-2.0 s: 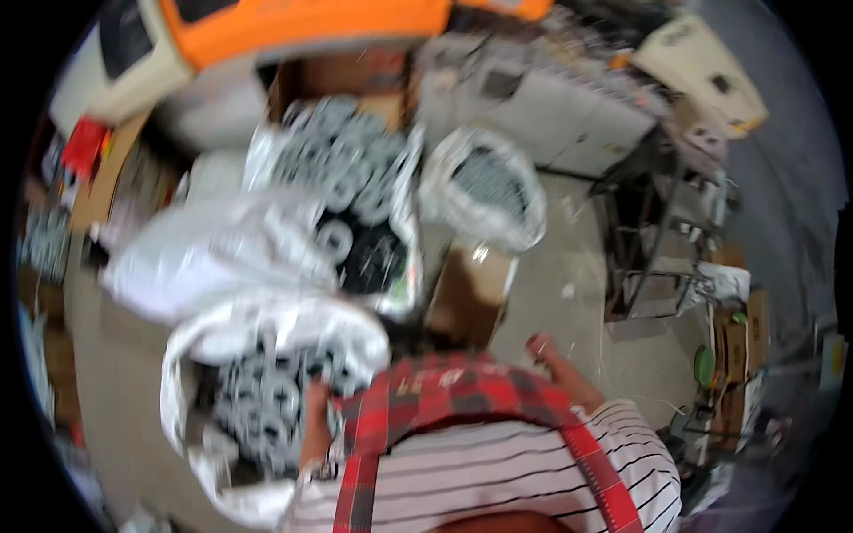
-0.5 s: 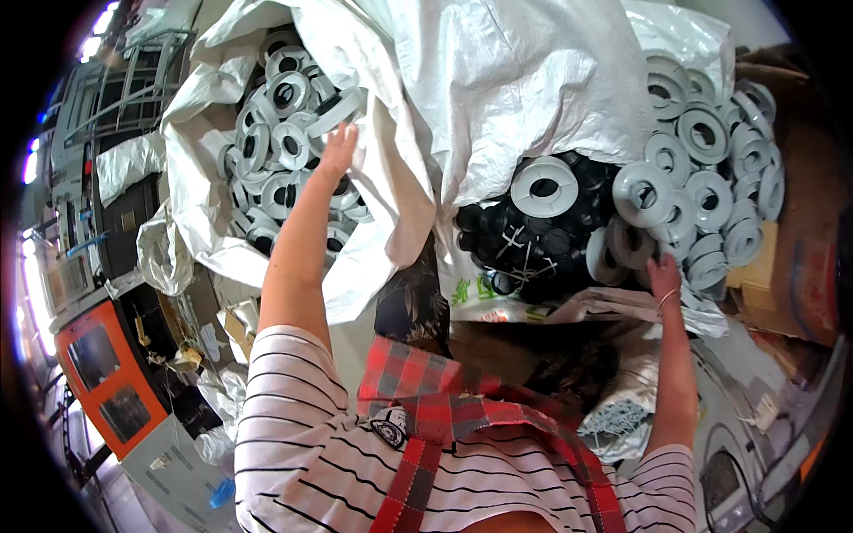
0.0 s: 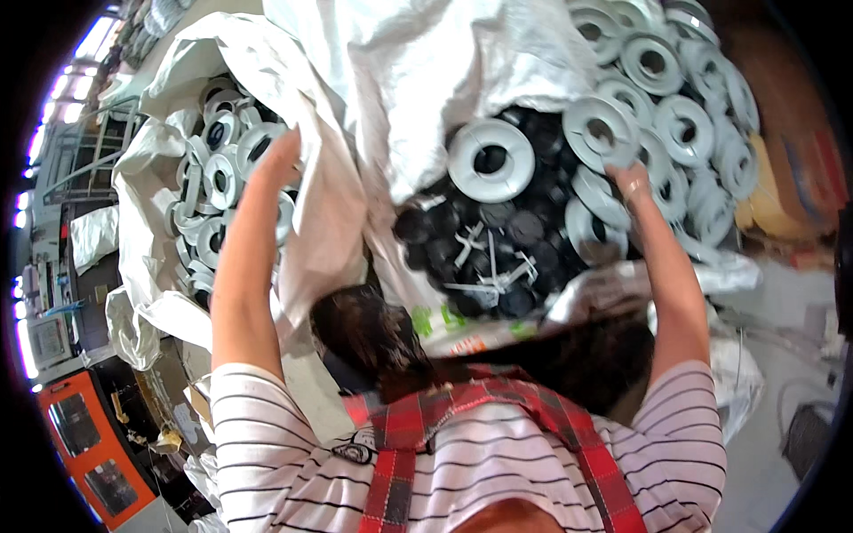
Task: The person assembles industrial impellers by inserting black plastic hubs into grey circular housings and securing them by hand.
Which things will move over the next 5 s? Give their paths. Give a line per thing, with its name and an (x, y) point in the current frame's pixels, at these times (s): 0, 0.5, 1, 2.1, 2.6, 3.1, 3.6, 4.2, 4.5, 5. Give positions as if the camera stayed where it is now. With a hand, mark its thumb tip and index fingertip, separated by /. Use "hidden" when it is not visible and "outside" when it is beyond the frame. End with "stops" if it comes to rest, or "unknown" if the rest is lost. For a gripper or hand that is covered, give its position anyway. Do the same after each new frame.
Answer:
grey circular housing: (601, 132) (544, 245) (445, 208) (559, 267) (564, 223) (525, 204) (532, 202) (532, 201) (523, 199) (500, 194)
black threaded hub: hidden hidden hidden (575, 257) (559, 204) (507, 187) (518, 182) (528, 176) (517, 173) (480, 173)
left hand: (296, 147)/(293, 136) (492, 294)/(536, 256) (462, 197)/(458, 202) (540, 237)/(554, 230) (496, 197)/(523, 190) (463, 183)/(488, 174) (464, 183)/(486, 168) (453, 185)/(482, 168) (445, 182)/(474, 166) (417, 186)/(449, 164)
right hand: (601, 164)/(615, 160) (591, 228)/(590, 248) (530, 240)/(519, 198) (561, 284)/(595, 221) (600, 322)/(603, 312) (578, 293)/(582, 292) (582, 315)/(588, 315) (721, 415)/(713, 420) (634, 376)/(636, 366) (575, 306)/(575, 309)

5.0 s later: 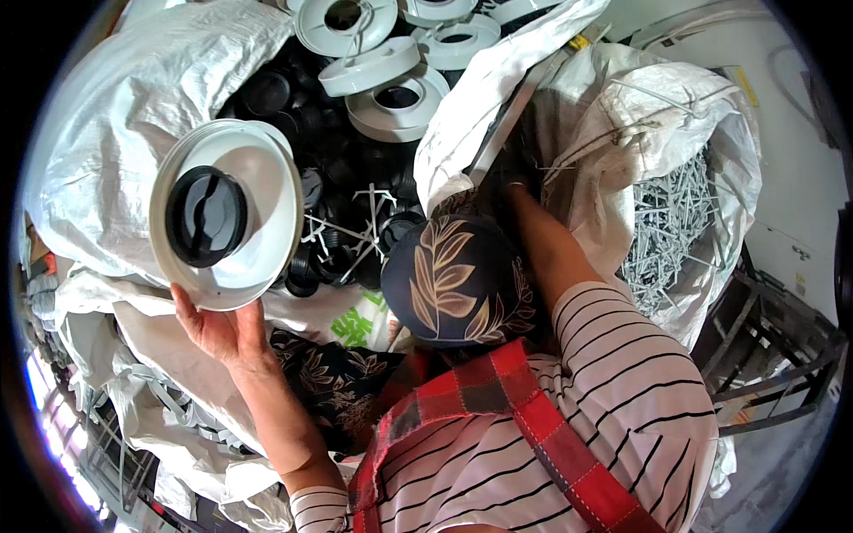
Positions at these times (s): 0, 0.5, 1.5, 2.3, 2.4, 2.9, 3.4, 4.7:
grey circular housing: (225, 213) (232, 209) (232, 215) (239, 211) (241, 208) (243, 190) (220, 187) (217, 202)
black threaded hub: (205, 216) (210, 212) (203, 218) (213, 211) (216, 207) (229, 185) (207, 178) (207, 191)
white sack of grey plastic sticks: (646, 193) (646, 193) (646, 193) (646, 193) (646, 193) (646, 193) (646, 193) (657, 217)
bunch of grey plastic sticks: hidden hidden hidden hidden hidden (526, 181) (702, 203) hidden
left hand: (173, 293)/(182, 242) (175, 277)/(192, 227) (175, 296)/(187, 240) (182, 280)/(195, 232) (184, 279)/(198, 230) (185, 264)/(199, 225) (173, 266)/(181, 230) (175, 261)/(184, 230)
right hand: (493, 166)/(498, 167) (497, 152)/(501, 158) (512, 208)/(517, 208) (530, 226)/(536, 223) (529, 225)/(534, 222) (522, 200)/(531, 186) (683, 205)/(699, 201) (647, 33)/(651, 37)

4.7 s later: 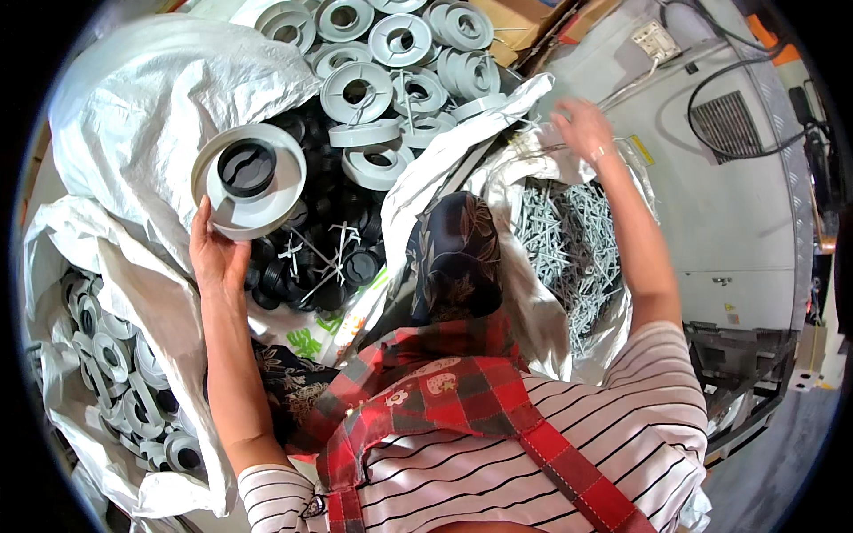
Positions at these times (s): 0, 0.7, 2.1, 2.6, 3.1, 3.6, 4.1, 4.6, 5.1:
grey circular housing: (248, 181) (226, 183) (312, 249) (323, 261) stops
black threaded hub: (247, 168) (219, 167) (310, 247) (319, 260) stops
grey circular housing: hidden hidden (267, 175) (260, 233) (233, 230) (276, 213) (283, 225) (280, 227) (300, 240)
black threaded hub: hidden hidden hidden (287, 161) (269, 168) (299, 192) (303, 200) (314, 204) (326, 219)
left hand: (209, 198)/(222, 183) (179, 205)/(192, 192) (306, 263)/(267, 226) (280, 253)/(262, 229) (233, 213)/(247, 213) (266, 206)/(291, 200) (267, 204)/(294, 210) (278, 212)/(296, 198) (277, 210)/(309, 216)
right hand: (560, 122)/(564, 126) (607, 163)/(607, 144) (285, 170)/(305, 127) (281, 161)/(301, 144) (281, 186)/(274, 149) (338, 194)/(276, 180) (333, 213)/(287, 180) (299, 196)/(333, 194) (359, 226)/(301, 215)

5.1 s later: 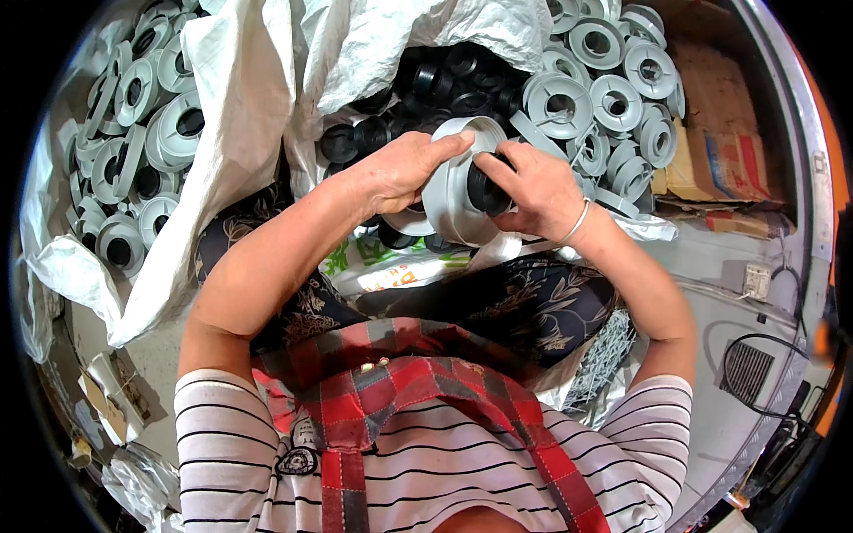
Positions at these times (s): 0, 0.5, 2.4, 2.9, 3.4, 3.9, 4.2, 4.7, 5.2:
grey circular housing: (465, 181) (454, 152) (396, 255) stops
black threaded hub: (489, 184) hidden (396, 254) stops
grey circular housing: hidden (522, 167) (467, 142) (463, 152) (453, 133) (398, 182) stops
black threaded hub: hidden hidden (494, 148) (490, 158) (483, 140) (427, 162) (399, 175) hidden hidden
grey circular housing: (537, 137) hidden hidden hidden hidden (501, 127) (402, 109) (450, 123) (481, 148)
black threaded hub: hidden hidden hidden hidden hidden hidden (481, 115) (477, 125) (503, 157)
left hand: (472, 136)/(475, 165) (469, 179)/(450, 164) (465, 112)/(480, 126) (469, 115)/(480, 131) (472, 132)/(468, 131) (453, 130)/(429, 132) (418, 95)/(413, 106) (449, 102)/(464, 110) (482, 115)/(494, 130)
right hand: (506, 215)/(482, 162) (508, 155)/(526, 150) (480, 175)/(498, 111) (487, 191)/(483, 132) (487, 162)/(500, 149) (497, 166)/(507, 136) (490, 121)/(490, 108) (477, 152)/(482, 110) (512, 185)/(498, 125)

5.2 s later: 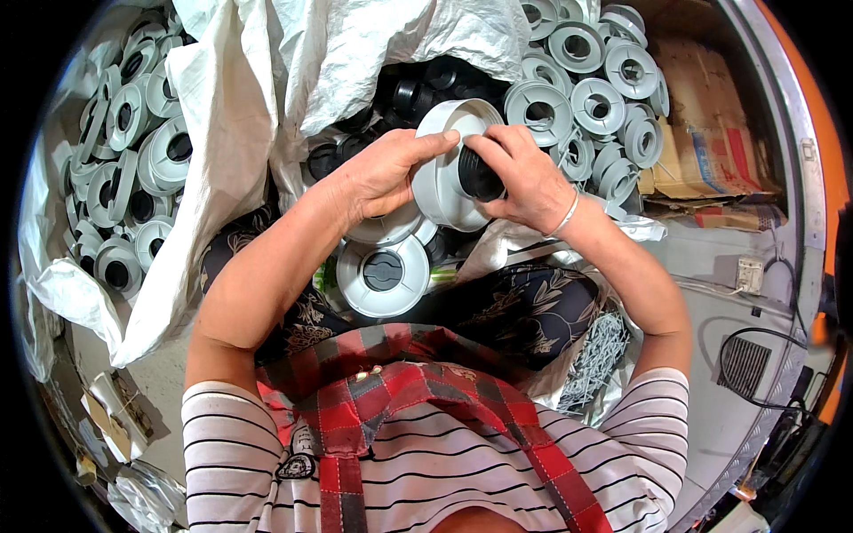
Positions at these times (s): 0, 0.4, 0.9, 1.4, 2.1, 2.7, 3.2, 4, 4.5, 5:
grey circular housing: (458, 164) (457, 145) (458, 145) (359, 136) (336, 167) stops
black threaded hub: (482, 171) (486, 150) (478, 152) (350, 137) (334, 168) stops
grey circular housing: (538, 113) (538, 113) (538, 113) (539, 108) (461, 118) (462, 113) (469, 118) (353, 119) stops
black threaded hub: hidden hidden hidden hidden (474, 94) (486, 119) (488, 125) (354, 115) stops
grey circular housing: hidden hidden hidden hidden (540, 100) (540, 100) (540, 100) (539, 134) (424, 109) (470, 126)
left hand: (456, 132)/(471, 146) (462, 134)/(474, 141) (462, 129)/(472, 141) (436, 156)/(385, 93) (465, 153)/(446, 136) (455, 103)/(467, 117) (470, 118)/(475, 125) (454, 185)/(465, 129) (446, 112)/(432, 118) (463, 112)/(472, 128)
right hand: (492, 198)/(473, 141) (476, 174)/(492, 123) (476, 141)/(480, 153) (510, 112)/(530, 87) (481, 104)/(483, 91) (486, 140)/(488, 93) (495, 122)/(496, 131) (546, 125)/(556, 108) (484, 131)/(492, 127) (492, 157)/(490, 102)

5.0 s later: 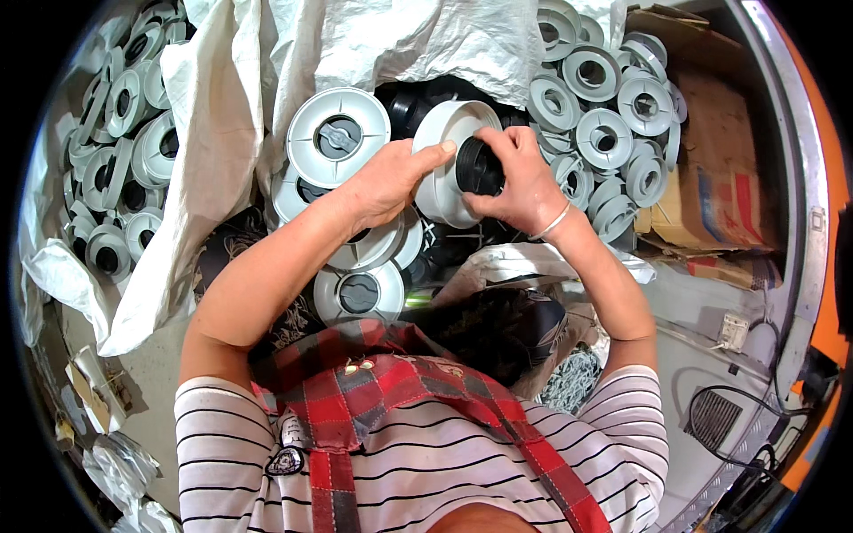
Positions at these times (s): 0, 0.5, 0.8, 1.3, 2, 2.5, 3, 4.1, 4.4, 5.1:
grey circular housing: (456, 163) (449, 154) (440, 127) (318, 125) stops
black threaded hub: (480, 167) (470, 162) (416, 145) (319, 122) (319, 122) (319, 122) (319, 122) hidden hidden hidden
grey circular housing: (552, 103) (552, 103) (552, 103) (535, 132) (402, 156) (451, 168) (449, 177) (323, 83) stops
black threaded hub: hidden hidden hidden hidden (466, 137) (476, 165) (476, 183) (320, 73) stops
grey circular housing: hidden hidden hidden hidden (549, 124) (549, 124) (549, 124) (529, 147) (428, 181) (410, 137)
left hand: (449, 149)/(459, 163) (455, 167)/(457, 168) (439, 165)/(414, 112) (431, 165)/(420, 135) (423, 152)/(420, 161) (445, 154)/(462, 156) (447, 156)/(463, 162) (400, 95)/(364, 83) (438, 179)/(430, 182) (430, 134)/(431, 133)
right hand: (477, 196)/(482, 137) (468, 155)/(472, 180) (477, 142)/(472, 174) (513, 155)/(529, 143) (465, 151)/(477, 139) (481, 191)/(488, 133) (475, 210)/(467, 154) (517, 167)/(531, 150) (462, 186)/(461, 176) (482, 142)/(478, 121)

